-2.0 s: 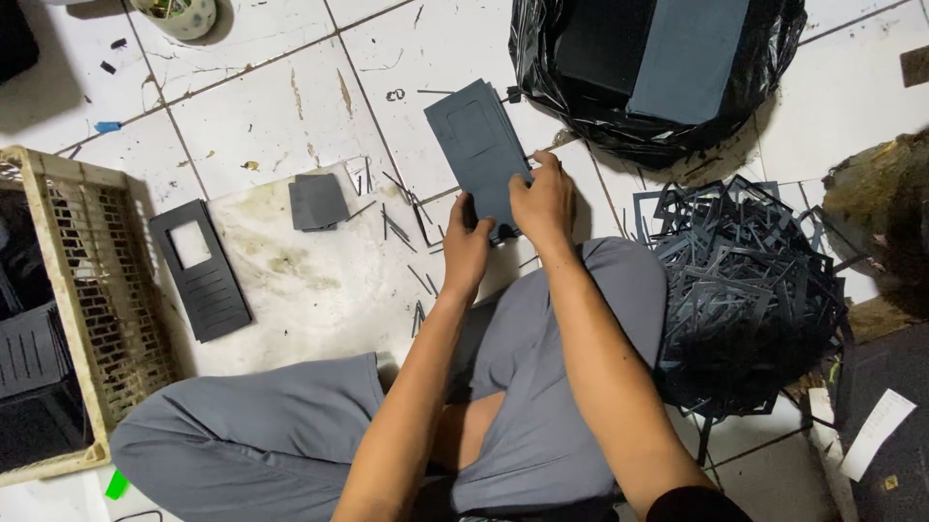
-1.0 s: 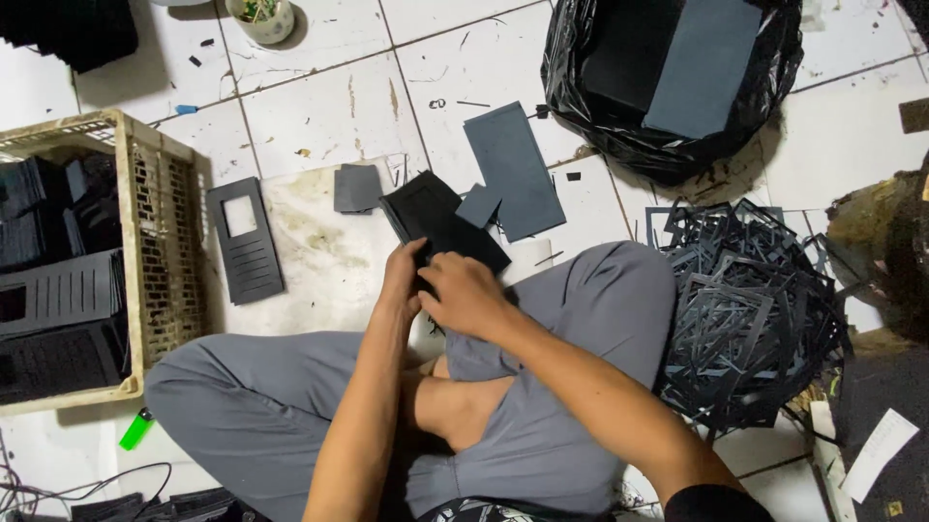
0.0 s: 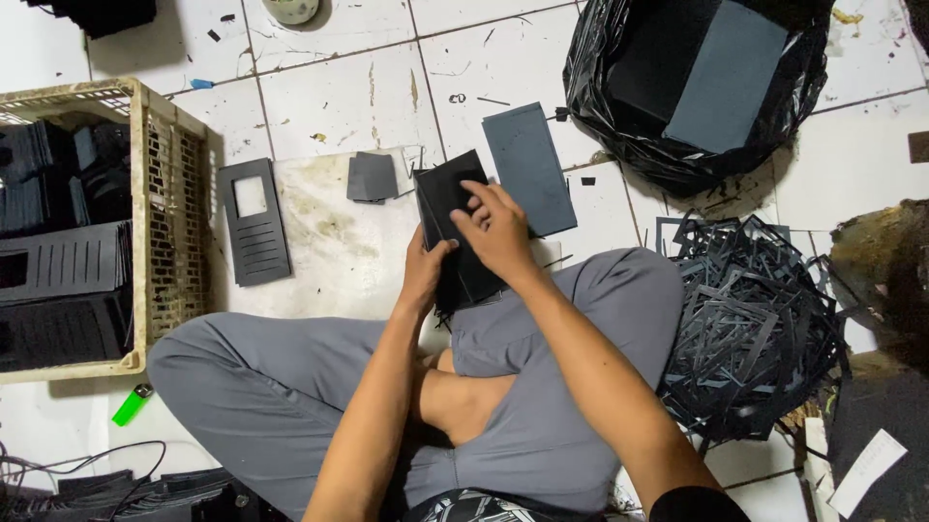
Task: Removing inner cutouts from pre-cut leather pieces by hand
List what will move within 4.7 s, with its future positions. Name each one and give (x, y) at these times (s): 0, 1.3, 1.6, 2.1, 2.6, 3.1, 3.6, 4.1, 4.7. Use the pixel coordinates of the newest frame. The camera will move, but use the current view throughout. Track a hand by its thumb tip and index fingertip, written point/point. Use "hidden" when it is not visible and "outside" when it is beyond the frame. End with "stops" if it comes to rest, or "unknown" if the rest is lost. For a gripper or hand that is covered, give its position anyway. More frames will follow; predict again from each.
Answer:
stack of pre-cut leather sheets: (457, 229) (529, 167) stops
leather panel with window and card slots: hidden (535, 174) (534, 169) (530, 162) (486, 160) (393, 252) (398, 266) (388, 285) (401, 297)
left hand: (462, 245)/(452, 226) (507, 193)/(488, 179) (519, 208)/(507, 187) (520, 212)/(509, 183) (441, 187)/(440, 178) (373, 228)/(386, 248) (384, 240)/(402, 246) (371, 229)/(389, 232) (417, 263)/(421, 263)
right hand: (457, 214)/(462, 186) (567, 175)/(577, 167) (562, 179)/(560, 173) (558, 183)/(558, 172) (489, 208)/(487, 195) (411, 261)/(418, 220) (411, 241)/(415, 233) (387, 166)/(396, 146) (438, 220)/(432, 231)

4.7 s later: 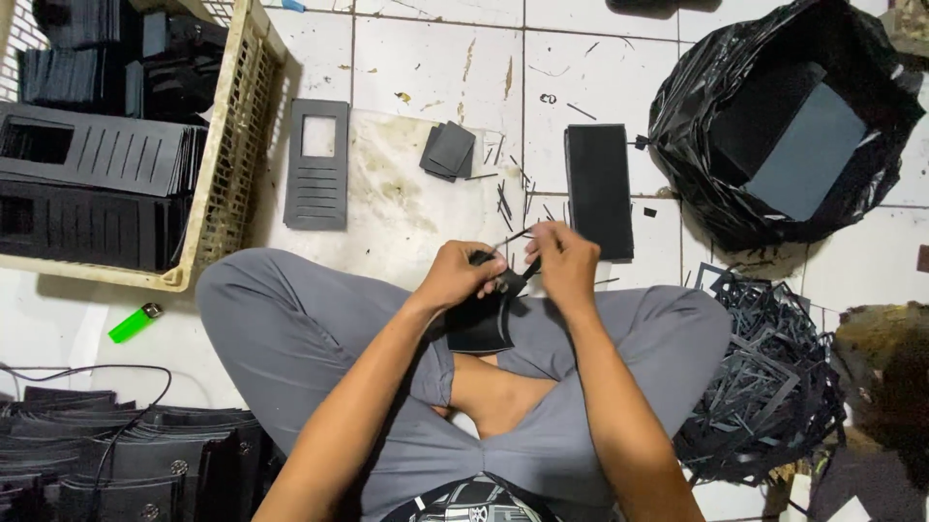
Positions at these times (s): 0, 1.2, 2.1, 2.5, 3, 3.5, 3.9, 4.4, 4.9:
leather panel with window and card slots: (486, 297) (555, 261) (409, 192) (497, 233) (509, 254) (505, 253) (503, 246) stops
thin leather border offcut: (515, 239) (527, 273) (520, 282) (522, 318) stops
left hand: (503, 266)/(504, 267) (477, 255)/(463, 198) (393, 195)/(402, 205) (465, 226)/(477, 224) (503, 247)/(497, 244) (508, 246)/(503, 247) (500, 240)/(492, 235) (501, 250)/(499, 247) (490, 235)/(486, 236)
right hand: (538, 230)/(529, 238) (587, 229)/(578, 230) (492, 294)/(494, 294) (539, 242)/(523, 231) (513, 258)/(514, 252) (523, 250)/(516, 256) (515, 254)/(513, 254) (516, 252)/(517, 260) (512, 252)/(508, 248)

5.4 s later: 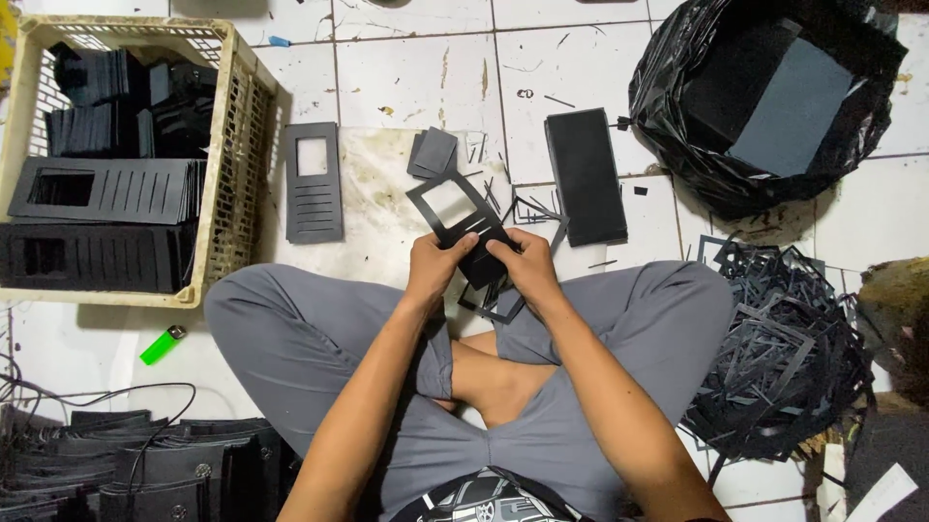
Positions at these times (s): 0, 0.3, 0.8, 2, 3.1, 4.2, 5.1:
leather panel with window and card slots: (467, 232) (471, 237) (467, 226) (468, 228) (464, 222) (454, 208) (455, 223)
left hand: (480, 236)/(470, 244) (487, 244)/(483, 248) (481, 232)/(473, 239) (485, 240)/(476, 244) (487, 243)/(477, 252) (430, 213)/(448, 219) (438, 216)/(447, 246)
right hand: (489, 247)/(487, 243) (498, 246)/(493, 246) (498, 240)/(497, 236) (497, 243)/(494, 239) (498, 245)/(495, 245) (470, 273)/(454, 260) (490, 245)/(488, 241)

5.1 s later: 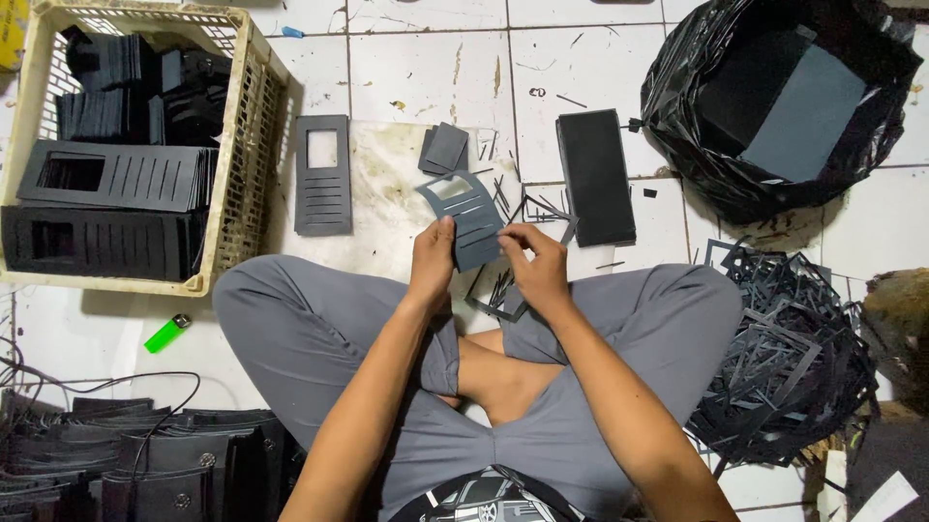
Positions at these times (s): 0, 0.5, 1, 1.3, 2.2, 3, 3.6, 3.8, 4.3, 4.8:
leather panel with window and card slots: (466, 218) (471, 220) (460, 217) (461, 214) (464, 205) (476, 224) (493, 215) (492, 223) (513, 230) (487, 225)
left hand: (449, 210)/(457, 240) (457, 218)/(470, 244) (437, 209)/(450, 236) (444, 215)/(450, 244) (452, 212)/(459, 239) (462, 225)/(464, 254) (487, 246)/(487, 251) (480, 245)/(482, 249) (468, 217)/(478, 231) (486, 226)/(476, 218)
right hand: (500, 240)/(498, 236) (493, 247)/(488, 233) (493, 241)/(499, 240) (481, 248)/(478, 240) (509, 236)/(510, 224) (496, 234)/(495, 235) (493, 240)/(495, 239) (492, 246)/(494, 245) (525, 249)/(524, 230) (516, 229)/(510, 224)

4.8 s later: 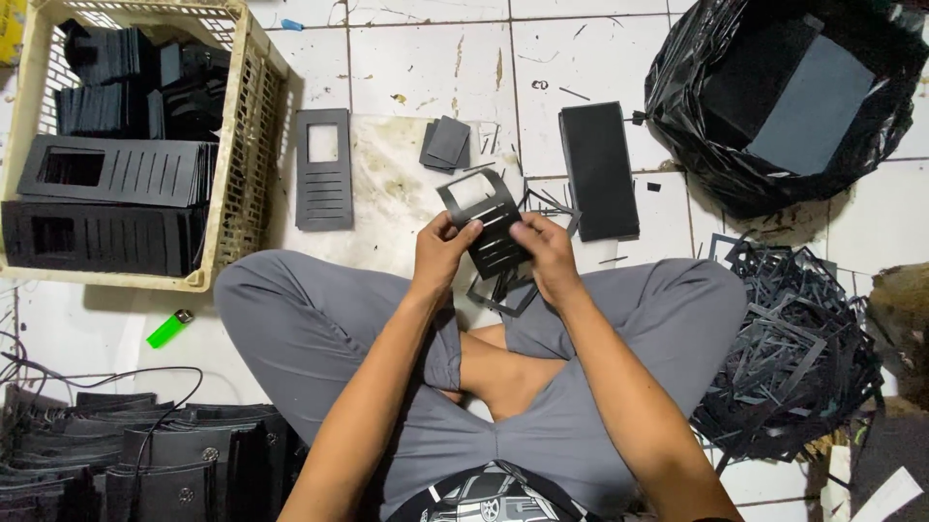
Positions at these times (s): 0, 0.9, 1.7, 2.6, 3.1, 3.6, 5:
leather panel with window and card slots: (486, 222) (486, 219) (485, 232) (473, 214) (480, 220) (482, 220) (338, 165)
left hand: (485, 223)/(475, 215) (493, 230)/(483, 224) (500, 235)/(496, 240) (467, 218)/(475, 234) (463, 221)/(471, 236) (467, 214)/(467, 213) (280, 166)/(278, 155)
right hand: (516, 226)/(510, 221) (503, 231)/(504, 232) (507, 234)/(506, 233) (494, 235)/(502, 222) (541, 207)/(539, 231) (514, 228)/(513, 208) (362, 179)/(364, 162)

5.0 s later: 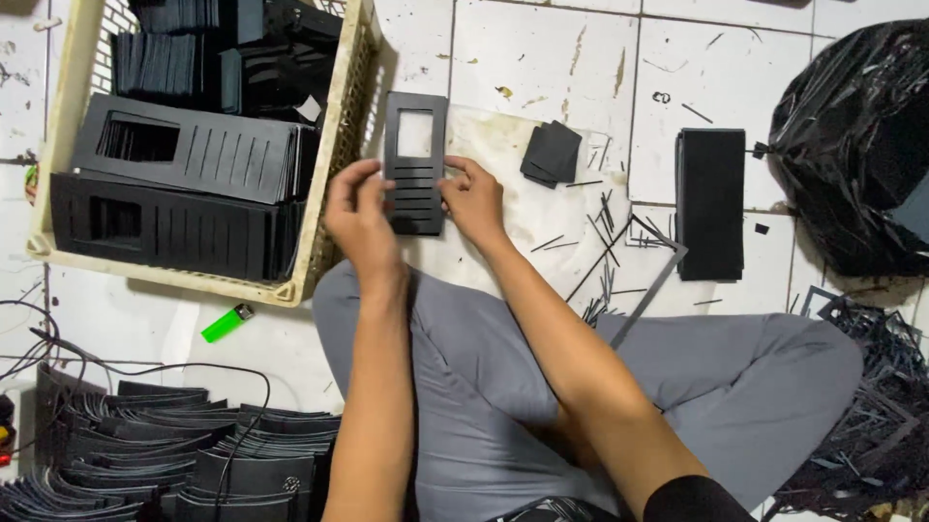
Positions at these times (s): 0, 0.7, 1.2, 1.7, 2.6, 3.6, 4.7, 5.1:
black pre-cut leather sheet: (711, 203) (713, 209) (703, 209) (722, 206) (693, 209) (693, 211) (709, 236) (588, 271)
left hand: (380, 176)/(377, 162) (537, 220)/(542, 210) (614, 275)/(622, 273) (609, 268)/(617, 265) (608, 272)/(615, 271) (609, 274)/(617, 271) (600, 236)/(611, 250) (531, 212)/(585, 217)
right hand: (442, 186)/(444, 165) (711, 253)/(711, 248) (717, 267)/(739, 259) (762, 242)/(756, 244) (702, 251)/(727, 241) (702, 245)/(723, 233) (691, 284)/(705, 283) (607, 307)/(608, 297)

